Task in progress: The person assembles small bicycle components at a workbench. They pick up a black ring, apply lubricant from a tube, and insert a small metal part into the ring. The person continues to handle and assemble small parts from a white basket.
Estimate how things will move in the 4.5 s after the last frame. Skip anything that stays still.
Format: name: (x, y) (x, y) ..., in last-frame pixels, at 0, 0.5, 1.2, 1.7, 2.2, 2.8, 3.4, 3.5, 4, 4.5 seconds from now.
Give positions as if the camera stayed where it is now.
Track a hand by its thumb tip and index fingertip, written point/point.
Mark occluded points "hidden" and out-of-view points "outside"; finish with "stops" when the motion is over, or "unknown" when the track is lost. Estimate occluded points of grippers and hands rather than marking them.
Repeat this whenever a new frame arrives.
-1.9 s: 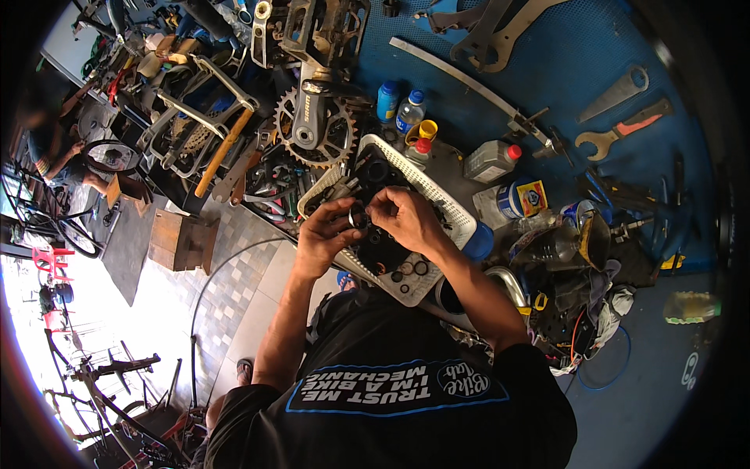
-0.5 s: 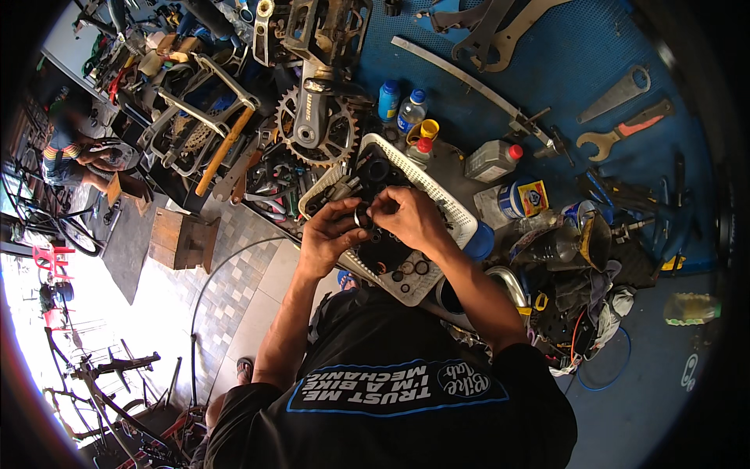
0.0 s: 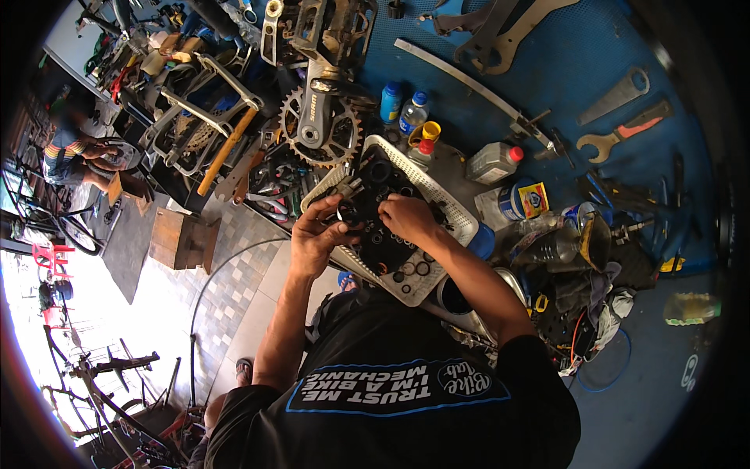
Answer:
left hand: (345, 227)/(339, 196) (342, 226)/(340, 202) (356, 227)/(351, 201) (359, 232)/(355, 206) (353, 226)/(353, 203) (351, 221)/(350, 201) (336, 225)/(336, 205) (339, 228)/(337, 206) (350, 232)/(345, 208) (363, 231)/(353, 203)
right hand: (383, 217)/(383, 214) (383, 217)/(385, 211) (367, 210)/(373, 201) (368, 214)/(374, 209) (371, 211)/(373, 211) (377, 197)/(381, 195) (380, 219)/(382, 216) (380, 220)/(383, 216) (382, 218)/(387, 213) (370, 213)/(373, 209)

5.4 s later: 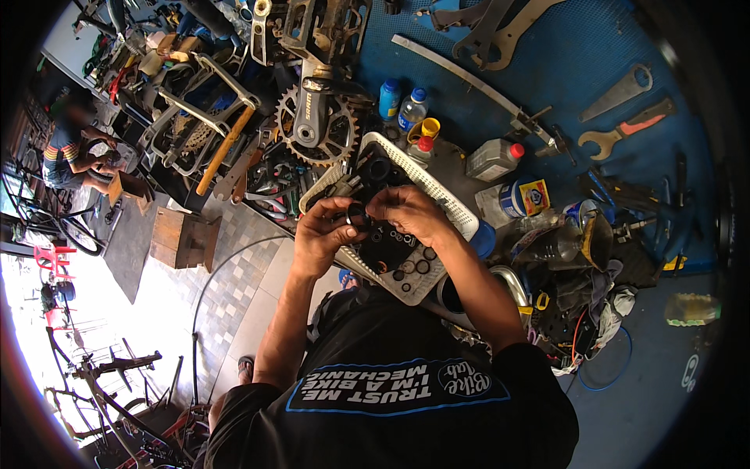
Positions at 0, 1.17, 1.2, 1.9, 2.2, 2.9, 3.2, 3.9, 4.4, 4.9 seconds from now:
black bearing ring: (357, 216) (342, 222) (342, 222) (353, 218) (359, 217) (357, 217) (358, 217) (357, 216) (337, 219) (333, 232)
left hand: (354, 232)/(347, 203) (339, 230)/(333, 207) (339, 230)/(333, 207) (352, 236)/(344, 204) (361, 234)/(352, 203) (358, 236)/(350, 204) (359, 237)/(352, 204) (357, 235)/(348, 203) (325, 228)/(328, 201) (303, 234)/(322, 202)

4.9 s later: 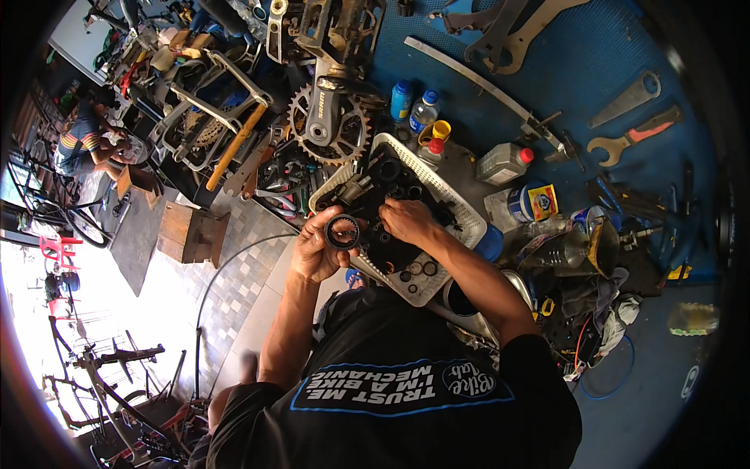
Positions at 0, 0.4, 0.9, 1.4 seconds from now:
black bearing ring: (342, 231) (347, 235) (360, 231) (371, 230)
left hand: (312, 232)/(332, 201) (321, 239)/(334, 210) (343, 248)/(351, 208) (359, 254)/(358, 205)
right hand: (385, 219)/(389, 215) (392, 215)/(395, 211) (412, 199)/(414, 190) (380, 243)/(380, 232)

